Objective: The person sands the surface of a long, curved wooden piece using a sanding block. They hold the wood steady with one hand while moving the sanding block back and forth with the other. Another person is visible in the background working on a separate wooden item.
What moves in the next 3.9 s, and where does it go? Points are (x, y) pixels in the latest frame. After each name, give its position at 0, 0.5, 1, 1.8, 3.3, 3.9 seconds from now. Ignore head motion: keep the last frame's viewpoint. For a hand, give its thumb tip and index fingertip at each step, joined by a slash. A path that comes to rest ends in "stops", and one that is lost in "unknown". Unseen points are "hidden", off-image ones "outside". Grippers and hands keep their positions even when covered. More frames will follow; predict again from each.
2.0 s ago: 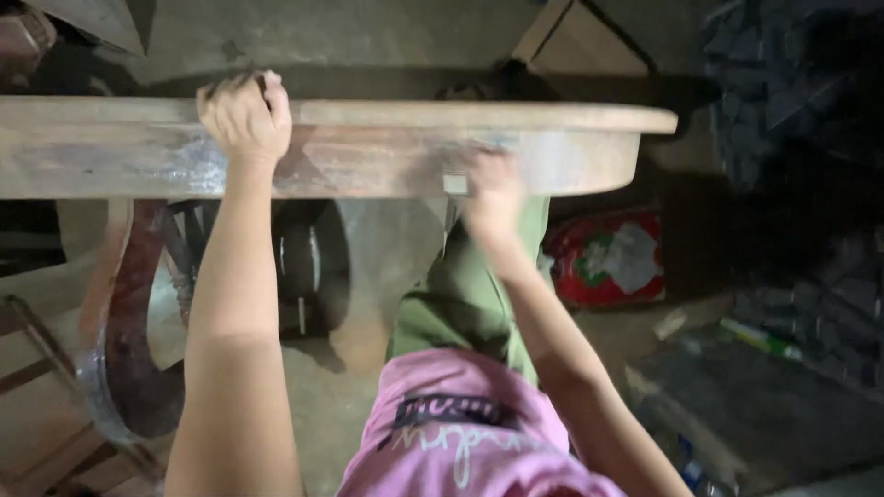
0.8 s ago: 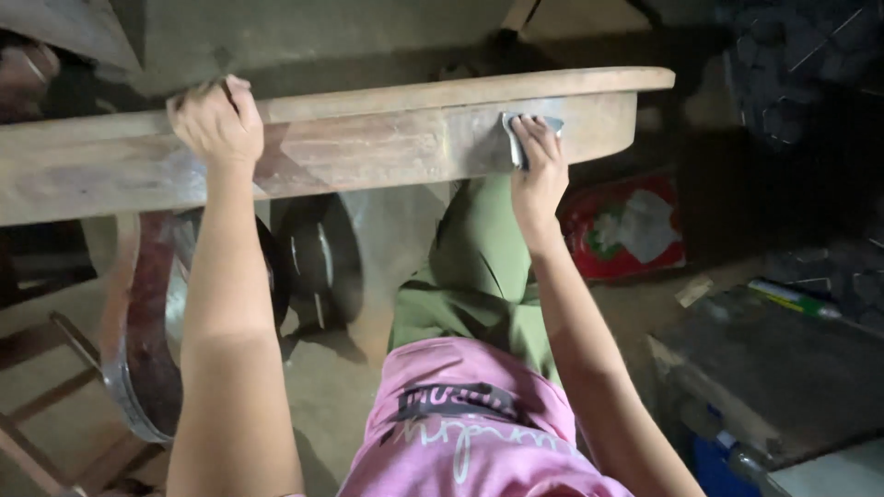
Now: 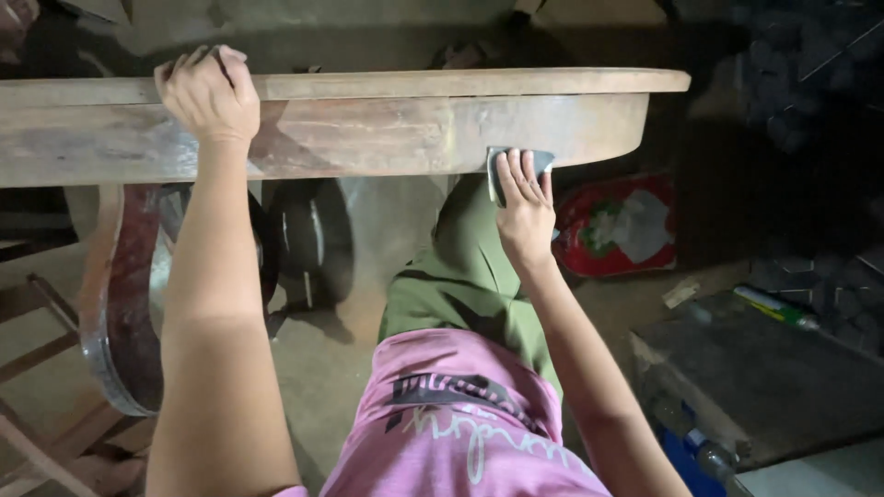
dark gray folded sandpaper: (517, 170) (518, 120) (487, 158) (461, 142) (529, 162) (574, 152)
left hand: (221, 53)/(244, 65) (224, 45)/(222, 67) (224, 52)/(236, 71) (223, 48)/(223, 55) (217, 58)/(240, 60) (226, 56)/(247, 58)
right hand: (516, 205)/(501, 157) (509, 157)/(498, 102) (490, 184)/(471, 140) (436, 160)/(435, 130) (528, 196)/(525, 150) (567, 166)/(567, 137)

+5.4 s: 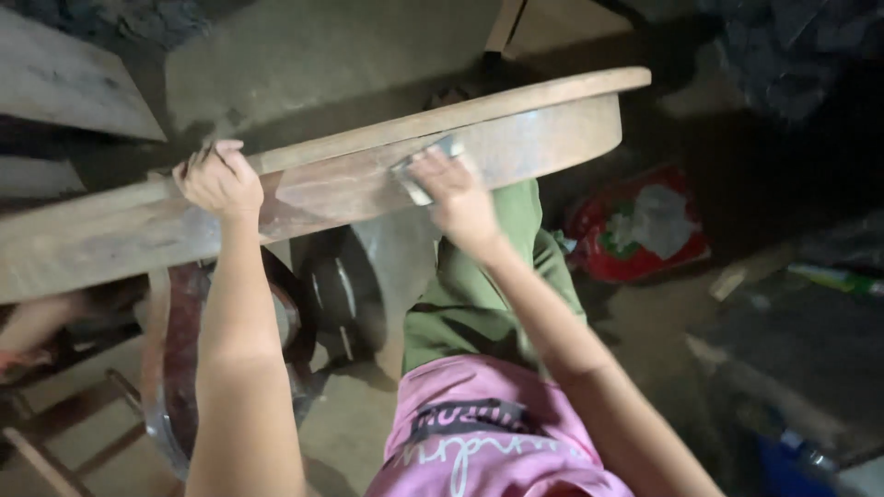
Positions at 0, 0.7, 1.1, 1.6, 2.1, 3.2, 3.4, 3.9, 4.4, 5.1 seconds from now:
dark gray folded sandpaper: (428, 168) (576, 151) (452, 192) (561, 159) (422, 184) (399, 173) (259, 222) (282, 227) (267, 223) (345, 213)
left hand: (222, 144)/(237, 145) (221, 141)/(241, 145) (221, 141)/(242, 143) (293, 184)/(302, 189) (412, 200)/(424, 198) (430, 191)/(424, 161) (304, 205)/(290, 186) (317, 210)/(314, 196) (305, 226)/(291, 209) (371, 233)/(379, 205)
right hand: (438, 199)/(411, 168) (574, 163)/(559, 153) (463, 212)/(438, 182) (569, 132)/(578, 126) (509, 140)/(472, 148) (523, 80)/(523, 88) (522, 81)/(527, 88) (517, 89)/(528, 86) (512, 87)/(528, 91) (524, 84)/(531, 78)

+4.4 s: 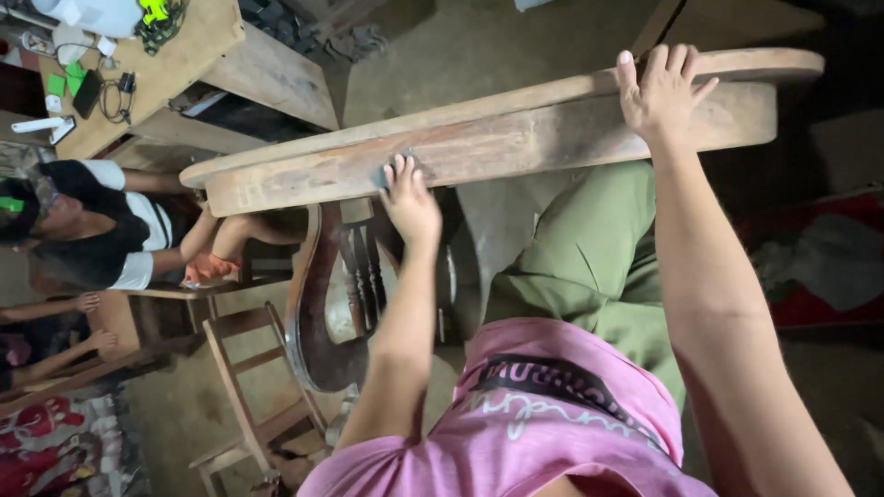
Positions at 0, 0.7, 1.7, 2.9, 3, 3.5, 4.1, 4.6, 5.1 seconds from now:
dark gray folded sandpaper: (398, 171) (458, 170) (398, 181) (537, 152) (479, 159) (482, 145) (459, 147) (494, 150) (515, 150)
left hand: (426, 178)/(418, 163) (477, 192)/(488, 165) (423, 190)/(419, 168) (540, 187)/(559, 151) (490, 190)/(514, 156) (496, 171)/(514, 136) (489, 155)/(482, 134) (511, 161)/(508, 131) (529, 174)/(535, 144)
right hand: (627, 55)/(649, 66) (636, 48)/(653, 52) (649, 52)/(651, 67) (670, 44)/(658, 35) (678, 36)/(641, 58) (670, 45)/(652, 61) (653, 49)/(657, 60) (648, 51)/(657, 58) (648, 54)/(660, 60)

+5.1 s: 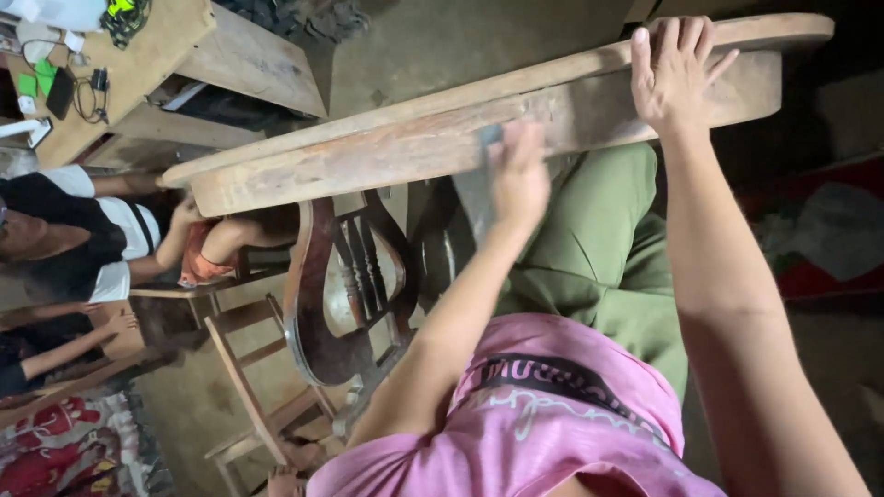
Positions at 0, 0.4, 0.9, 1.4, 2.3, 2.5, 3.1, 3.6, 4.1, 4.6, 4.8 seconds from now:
dark gray folded sandpaper: (504, 138) (455, 148) (493, 153) (503, 155) (500, 156) (500, 147) (527, 147) (520, 177) (454, 180) (527, 162) (461, 171)
left hand: (520, 162)/(525, 131) (442, 139)/(448, 145) (488, 132)/(480, 120) (509, 123)/(478, 129) (504, 118)/(470, 126) (501, 121)/(466, 121) (531, 119)/(499, 123) (524, 142)/(492, 139) (465, 153)/(437, 165) (535, 148)/(504, 141) (471, 144)/(445, 152)
right hand: (642, 31)/(654, 35) (645, 29)/(666, 8) (641, 33)/(651, 40) (645, 30)/(668, 7) (660, 30)/(670, 2) (652, 38)/(662, 12) (647, 38)/(663, 37) stops

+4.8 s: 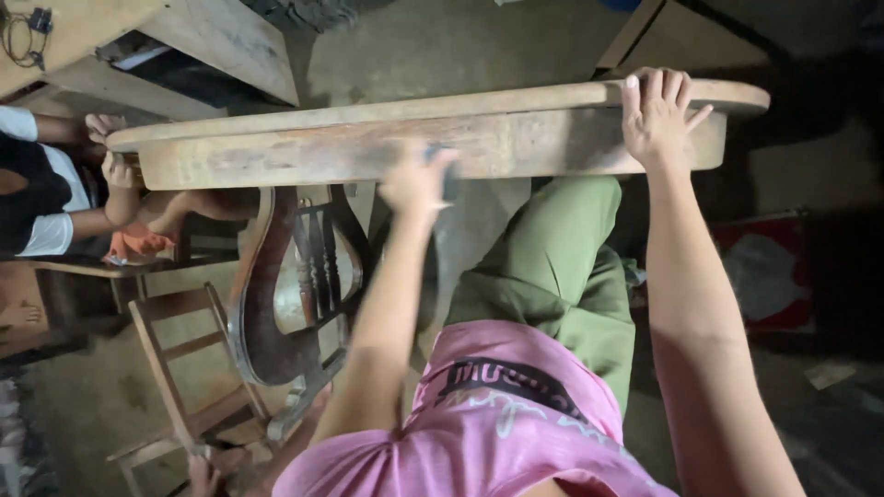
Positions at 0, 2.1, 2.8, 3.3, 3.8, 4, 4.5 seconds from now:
dark gray folded sandpaper: (441, 173) (473, 162) (391, 171) (431, 165) (444, 158) (407, 172) (383, 185)
left hand: (455, 148)/(426, 152) (478, 141)/(451, 122) (390, 150)/(371, 155) (432, 141)/(415, 139) (450, 137)/(417, 135) (418, 144)/(401, 143) (397, 161)/(366, 165)

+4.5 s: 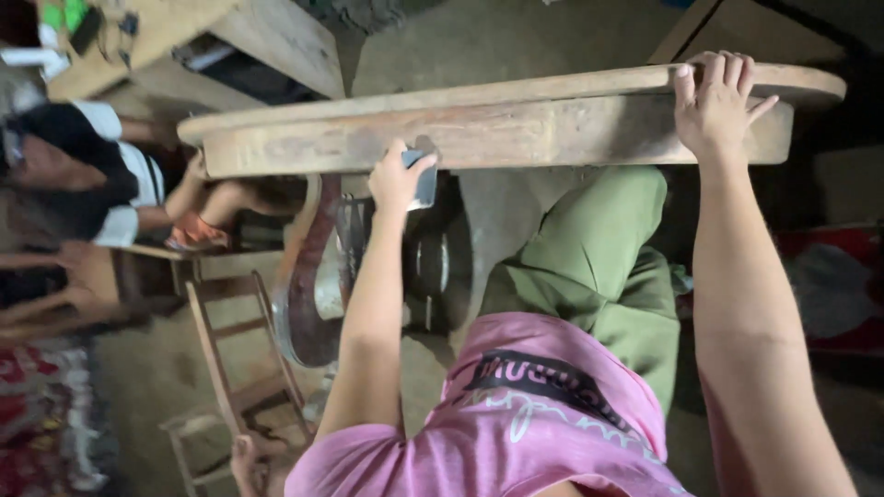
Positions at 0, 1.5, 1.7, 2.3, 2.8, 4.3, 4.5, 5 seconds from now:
dark gray folded sandpaper: (420, 178) (497, 165) (539, 158) (512, 147) (455, 100) (539, 64) (632, 70) (564, 61)
left hand: (434, 154)/(405, 158) (510, 148)/(499, 154) (596, 150)/(578, 143) (549, 121)/(535, 123) (468, 95)/(460, 92) (568, 97)/(564, 48) (643, 95)/(667, 46) (573, 98)/(599, 46)
right hand: (683, 66)/(690, 66) (688, 60)/(723, 39) (693, 58)/(721, 34) (700, 75)/(709, 63) (729, 219)/(731, 225) unknown

